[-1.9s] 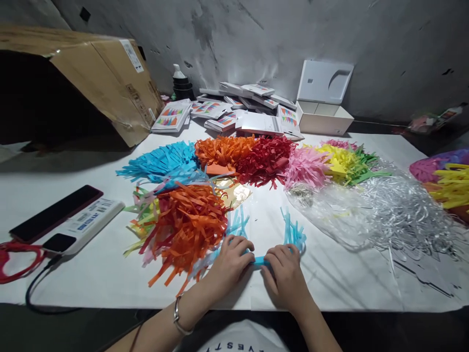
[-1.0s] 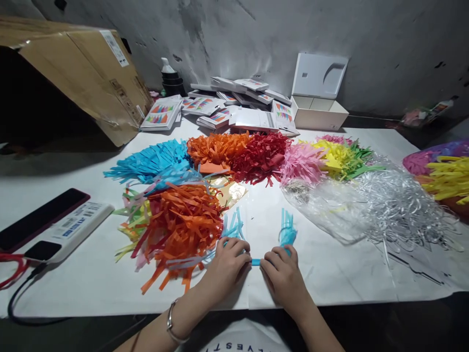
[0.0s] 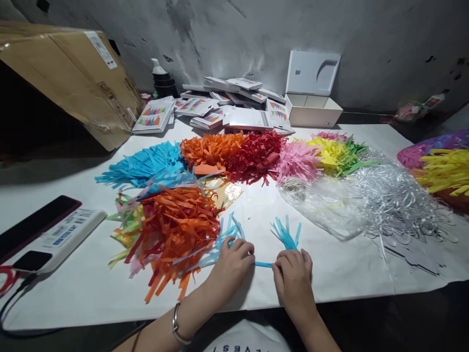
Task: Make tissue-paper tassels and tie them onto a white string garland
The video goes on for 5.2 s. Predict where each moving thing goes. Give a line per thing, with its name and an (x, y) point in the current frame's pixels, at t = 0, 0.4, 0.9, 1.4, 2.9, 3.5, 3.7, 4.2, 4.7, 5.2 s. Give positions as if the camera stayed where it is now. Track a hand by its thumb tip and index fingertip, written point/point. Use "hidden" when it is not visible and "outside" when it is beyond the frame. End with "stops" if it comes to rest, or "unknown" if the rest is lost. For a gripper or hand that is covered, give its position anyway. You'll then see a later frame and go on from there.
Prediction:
light blue tissue-paper tassel: (262, 262) (262, 262) (261, 284) (302, 266) (285, 274) (249, 288) (245, 289) (245, 288) (244, 287) (235, 292)
left hand: (250, 259)/(253, 264) (258, 263)/(262, 268) (279, 268)/(272, 269) (311, 230)/(299, 238) (281, 244)/(280, 244) (248, 264)/(255, 263) (245, 266)/(254, 263) (250, 267)/(253, 262) (252, 268)/(252, 272) (235, 273)/(242, 272)
right hand: (278, 262)/(274, 268) (272, 267)/(265, 268) (281, 272)/(275, 264) (316, 246)/(308, 256) (291, 254)/(287, 265) (262, 269)/(263, 285) (259, 270)/(261, 286) (259, 270)/(255, 284) (260, 271)/(256, 281) (242, 275)/(236, 269)

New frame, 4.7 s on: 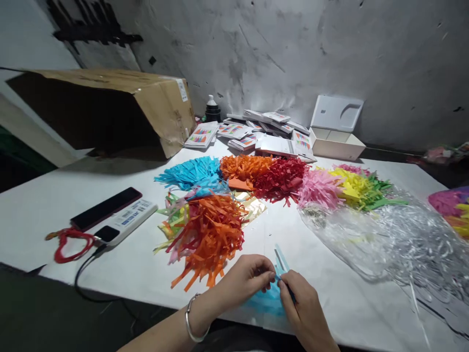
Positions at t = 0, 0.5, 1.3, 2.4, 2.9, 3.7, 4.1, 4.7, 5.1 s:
light blue tissue-paper tassel: (268, 294) (266, 296) (204, 223) hidden hidden (180, 239) stops
white string: hidden hidden hidden (367, 309) (309, 262) (295, 256) (326, 285) (294, 221) (313, 217)
left hand: (277, 277)/(275, 283) (260, 280)/(265, 281) (186, 194)/(185, 182) (358, 307)/(341, 309) unknown
right hand: (283, 283)/(278, 294) (265, 284)/(260, 277) (270, 255)/(267, 241) (354, 317)/(372, 288) (332, 293)/(322, 294) (389, 350)/outside (372, 296)/(362, 300) (416, 285)/(414, 295) outside

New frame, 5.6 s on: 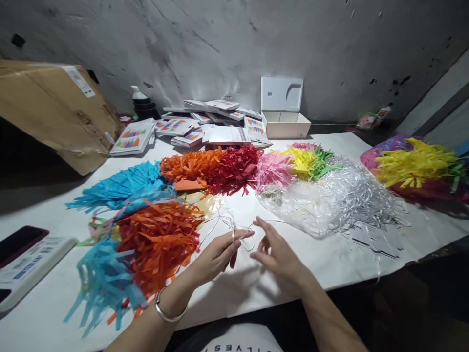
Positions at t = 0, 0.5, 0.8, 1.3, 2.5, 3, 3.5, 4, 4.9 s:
light blue tissue-paper tassel: (106, 276) (106, 276) (106, 276) (106, 276) (117, 299) (183, 230) (134, 266) stops
white string: (231, 227) (219, 238) (217, 250) (219, 250) (229, 241) (229, 245) (234, 241) (249, 241) (259, 240)
yellow tissue-paper tassel: hidden hidden hidden hidden hidden (185, 204) (165, 217) stops
bunch of orange, red and pink tassels: (155, 240) (155, 240) (155, 240) (155, 240) (167, 249) (201, 212) (199, 219) stops
left hand: (241, 240)/(252, 232) (205, 265)/(223, 267) (167, 249)/(187, 246) unknown
right hand: (255, 250)/(252, 222) (229, 270)/(218, 251) (260, 232)/(256, 232) (217, 258)/(212, 267) (208, 243)/(213, 250) (175, 265)/(187, 273) (187, 273)/(197, 281) (206, 271)/(216, 281) (235, 291)/(243, 306)

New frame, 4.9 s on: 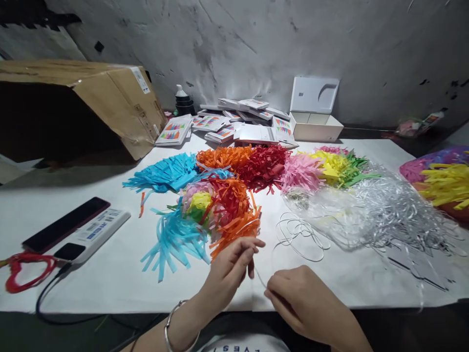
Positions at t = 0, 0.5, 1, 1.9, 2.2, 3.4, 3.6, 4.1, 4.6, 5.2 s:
white string: (295, 240) (296, 241) (296, 242) (296, 240) (294, 242) (250, 257) (266, 250) (266, 243) (276, 245) (270, 253)
green tissue-paper tassel: (193, 212) (193, 212) (193, 212) (193, 212) (193, 212) (193, 212) (192, 218) (198, 217) (182, 222) (184, 249)
left hand: (256, 251)/(258, 259) (266, 273)/(263, 287) (266, 279)/(263, 296) (275, 274)/(269, 287) (263, 259)/(262, 268) (187, 222)/(197, 216) (181, 218)/(189, 214) (178, 212)/(183, 206) (165, 200)/(170, 199) (186, 250)/(191, 228)
right hand: (271, 285)/(279, 301) (288, 262)/(284, 271) (292, 266)/(286, 277) (286, 274)/(278, 278) (315, 259)/(306, 265) (240, 235)/(236, 236) (193, 226)/(193, 234) (223, 213)/(219, 217) (231, 229)/(222, 229) (221, 248)/(202, 244)

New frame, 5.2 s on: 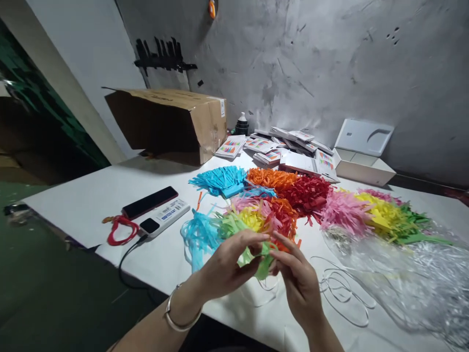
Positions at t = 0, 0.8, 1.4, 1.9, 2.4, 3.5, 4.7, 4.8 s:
green tissue-paper tassel: (253, 254) (271, 309) (268, 308) (264, 301) (267, 304) (265, 297) (309, 266) (309, 266)
left hand: (257, 256)/(268, 238) (276, 271)/(275, 269) (275, 273)/(275, 273) (277, 275)/(273, 277) (278, 277)/(273, 279) (281, 293)/(286, 286) (256, 241)/(258, 232) (254, 239)/(257, 236)
right hand: (282, 265)/(270, 256) (287, 291)/(277, 280) (289, 291)/(277, 286) (295, 291)/(284, 286) (296, 293)/(285, 287) (280, 297)/(279, 306) (283, 280)/(273, 282) (282, 283)/(273, 284)

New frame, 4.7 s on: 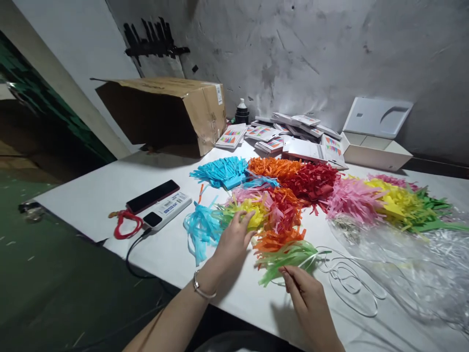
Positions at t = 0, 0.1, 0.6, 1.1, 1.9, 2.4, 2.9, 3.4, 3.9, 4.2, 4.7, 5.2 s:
yellow tissue-paper tassel: (253, 213) (252, 216) (283, 252) (270, 301) (268, 283) (266, 283) (267, 284) (268, 279) (270, 290) (257, 267) (279, 285) (282, 293)
left hand: (257, 232)/(259, 223) (255, 229)/(258, 226) (279, 258)/(272, 249) (282, 261)/(279, 264) (280, 268)/(277, 269) (277, 267)/(274, 270) (279, 278)/(282, 285) (277, 276)/(282, 284) (282, 281)/(279, 285) (280, 281)/(287, 288) (283, 248)/(290, 251) (255, 205)/(258, 200)
right hand: (284, 272)/(275, 273) (284, 274)/(274, 275) (285, 289)/(272, 280) (299, 277)/(290, 259) (293, 283)/(296, 311) (294, 283)/(301, 311) (292, 277)/(290, 302) (292, 278)/(286, 252) (292, 281)/(279, 259) (292, 272)/(285, 275) (403, 260)/(397, 263) (328, 253)/(320, 255)

